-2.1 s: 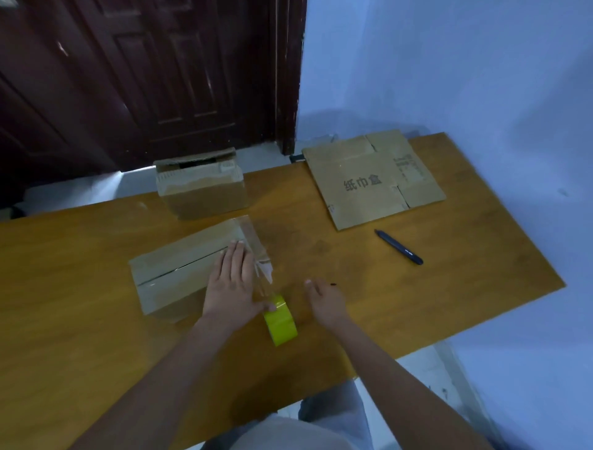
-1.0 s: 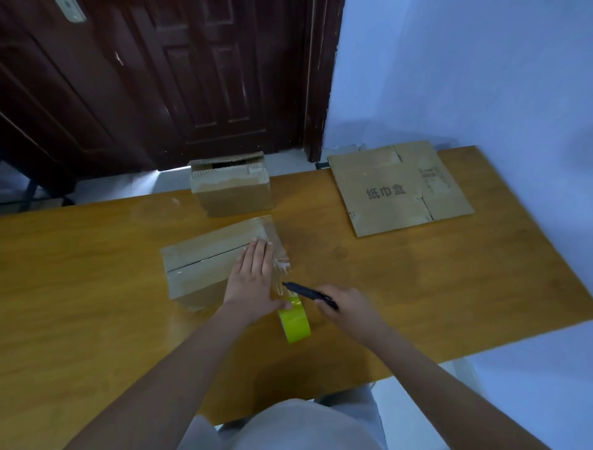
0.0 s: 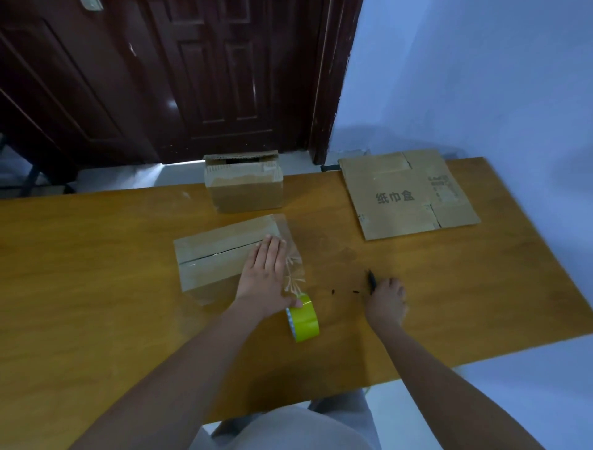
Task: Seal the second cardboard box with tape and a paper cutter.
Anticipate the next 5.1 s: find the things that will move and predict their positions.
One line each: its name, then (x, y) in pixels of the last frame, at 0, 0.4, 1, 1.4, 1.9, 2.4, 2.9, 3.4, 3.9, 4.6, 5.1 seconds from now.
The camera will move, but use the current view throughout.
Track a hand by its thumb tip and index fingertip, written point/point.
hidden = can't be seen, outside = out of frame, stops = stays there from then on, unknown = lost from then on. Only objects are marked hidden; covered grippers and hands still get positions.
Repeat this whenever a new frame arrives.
closed cardboard box: (232, 258) (232, 258) (232, 258) (232, 256) (230, 256) (219, 255) stops
yellow tape roll: (302, 318) (302, 322) (294, 320) (294, 324) (294, 325) (323, 310) (341, 327) (329, 309) (327, 306) (309, 306) (309, 306)
left hand: (306, 296)/(280, 235) (305, 295)/(280, 234) (286, 257)/(279, 234) (283, 280)/(273, 254) (277, 264)/(282, 242) (268, 292)/(266, 264) (261, 287)/(264, 265) (264, 248)/(258, 258) (256, 236)/(251, 252) stops
right hand: (365, 288)/(380, 283) (294, 293)/(295, 293) (291, 293)/(299, 298) (290, 299)/(296, 303) (292, 296)/(298, 302) (319, 277)/(324, 285) (327, 296)/(329, 301) (313, 270)/(314, 279) (304, 269)/(305, 266) (304, 245)/(302, 238) (268, 275)/(264, 263)

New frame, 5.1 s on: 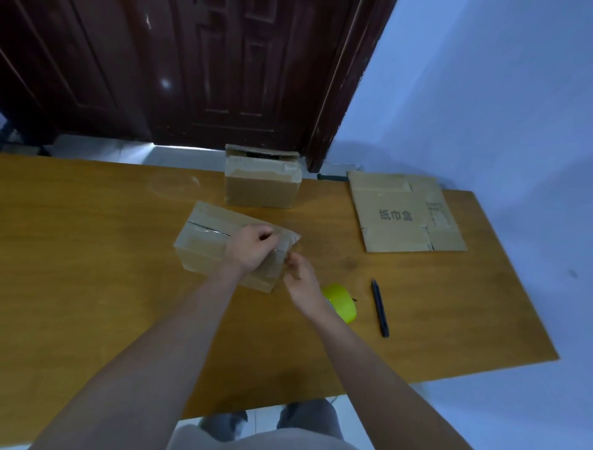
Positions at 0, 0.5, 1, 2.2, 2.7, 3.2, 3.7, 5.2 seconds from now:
closed cardboard box: (235, 246) (234, 247) (233, 245) (231, 247) (231, 246) (232, 246) (233, 246) (224, 267)
left hand: (277, 235)/(267, 251) (275, 231)/(268, 251) (277, 227)/(270, 249) (279, 234)/(265, 248) (278, 233)/(261, 246) (278, 235)/(263, 248) (275, 238)/(265, 251) (256, 276)/(259, 233)
right hand: (284, 273)/(276, 261) (296, 245)/(305, 222) (294, 236)/(288, 236) (272, 286)/(284, 279) (275, 281)/(280, 283) (274, 281)/(294, 278) (297, 247)/(306, 244) (301, 246)/(298, 251)

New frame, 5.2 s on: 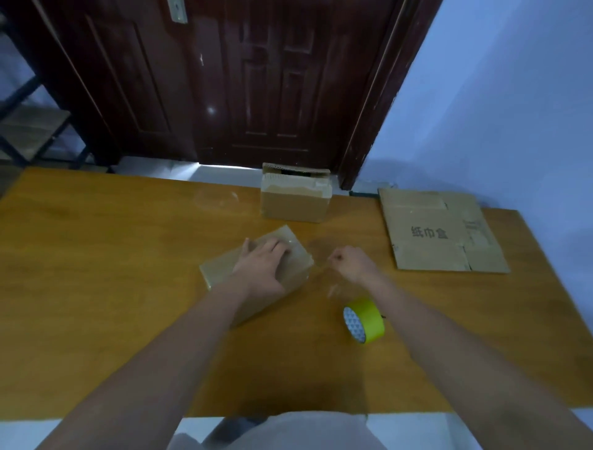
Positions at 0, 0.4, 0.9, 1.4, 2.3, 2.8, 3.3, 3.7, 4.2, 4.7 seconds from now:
yellow tape roll: (363, 321) (363, 321) (350, 325) (353, 290) (323, 285) (322, 282) (328, 274) (332, 311) (325, 290) (332, 297)
left hand: (286, 284)/(290, 244) (289, 291)/(295, 257) (290, 290)/(296, 257) (312, 242)/(305, 246) (293, 227)/(292, 243) (288, 231)/(282, 249) (295, 232)/(289, 238) (298, 226)/(288, 240) (293, 221)/(284, 233) (294, 220)/(286, 231)
right hand: (329, 258)/(326, 263) (339, 291)/(344, 290) (341, 289)/(341, 298) (331, 243)/(336, 246) (305, 250)/(304, 232) (326, 269)/(320, 272) (330, 256)/(330, 267) (326, 276)/(345, 300) (330, 277)/(339, 297) (329, 283)/(341, 304)

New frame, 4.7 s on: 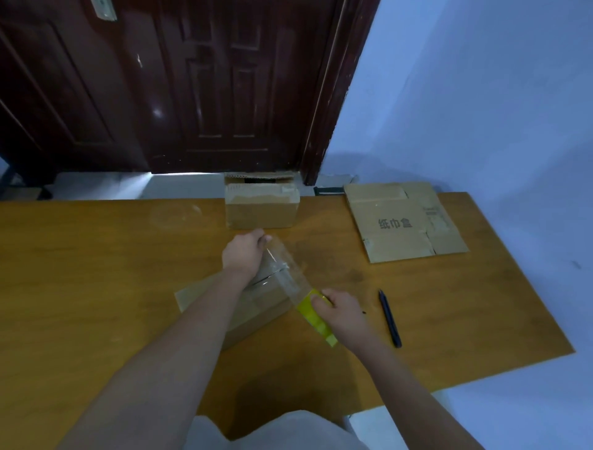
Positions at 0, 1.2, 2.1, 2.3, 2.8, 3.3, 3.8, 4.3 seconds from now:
closed cardboard box: (241, 299) (241, 299) (241, 299) (241, 299) (247, 300) (245, 304) (217, 283) (213, 280)
yellow tape roll: (318, 317) (312, 328) (310, 328) (305, 330) (305, 327) (303, 328) (284, 293) (284, 302)
left hand: (265, 232)/(258, 244) (269, 238)/(269, 231) (270, 239)/(262, 243) (271, 242)/(263, 246) (275, 254)/(272, 258) (265, 247)/(261, 245) (264, 281)/(257, 261) (261, 278)/(256, 264)
right hand: (310, 294)/(325, 313) (309, 308)/(318, 326) (309, 308)/(316, 329) (305, 312)/(311, 329) (304, 306)/(305, 314) (302, 307)/(304, 318) (281, 278)/(282, 292) (281, 281)/(281, 296)

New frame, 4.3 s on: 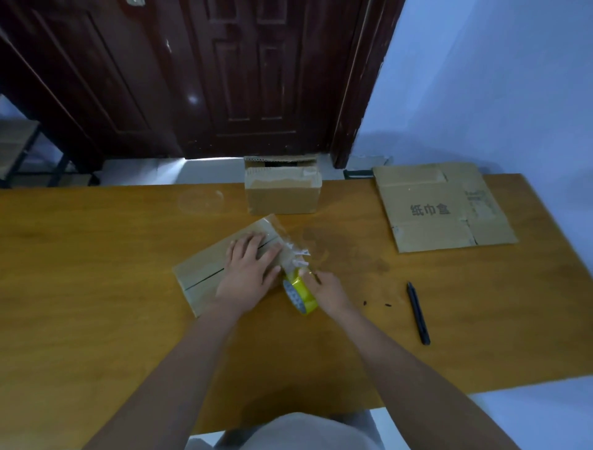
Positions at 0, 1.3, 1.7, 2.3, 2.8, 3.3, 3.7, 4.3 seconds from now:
yellow tape roll: (301, 291) (320, 330) stops
black paper cutter: (418, 314) (418, 314) (418, 314) (394, 297) (321, 280) (332, 274) (317, 283) (322, 276)
left hand: (277, 266)/(274, 251) (270, 267)/(279, 250) (323, 303)/(280, 245) stops
right hand: (298, 269)/(298, 285) (310, 300)/(329, 323) (327, 299)/(323, 318) (395, 307)/(399, 309) (323, 282)/(318, 275) (334, 279)/(332, 272) (324, 288)/(323, 283) (338, 278)/(331, 282)

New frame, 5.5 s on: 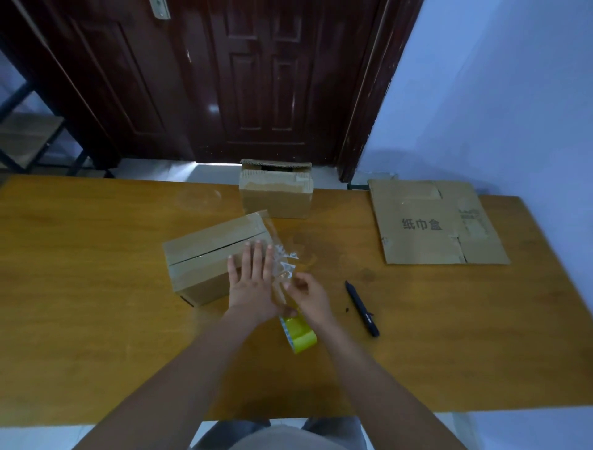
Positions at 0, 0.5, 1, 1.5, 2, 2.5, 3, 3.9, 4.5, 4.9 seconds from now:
closed cardboard box: (220, 259) (220, 259) (218, 258) (218, 259) (207, 261) stops
yellow tape roll: (298, 332) (291, 330) (285, 330) (310, 330) (325, 353) (318, 344) (311, 337) (295, 333) stops
left hand: (300, 305)/(265, 242) (277, 257)/(260, 241) (266, 272)/(251, 251) (265, 264)/(257, 242) (256, 279)/(253, 248) (268, 278)/(257, 244) (266, 272)/(256, 245) (266, 270)/(257, 247) (248, 267)/(252, 245) (247, 264)/(255, 245)
right hand: (285, 285)/(291, 277) (286, 289)/(287, 286) (285, 294)/(286, 297) (306, 293)/(306, 298) (315, 308)/(313, 315) (308, 298)/(302, 303) (289, 294)/(289, 297) (286, 288)/(292, 266) (257, 249)/(257, 234) (253, 250)/(258, 246)

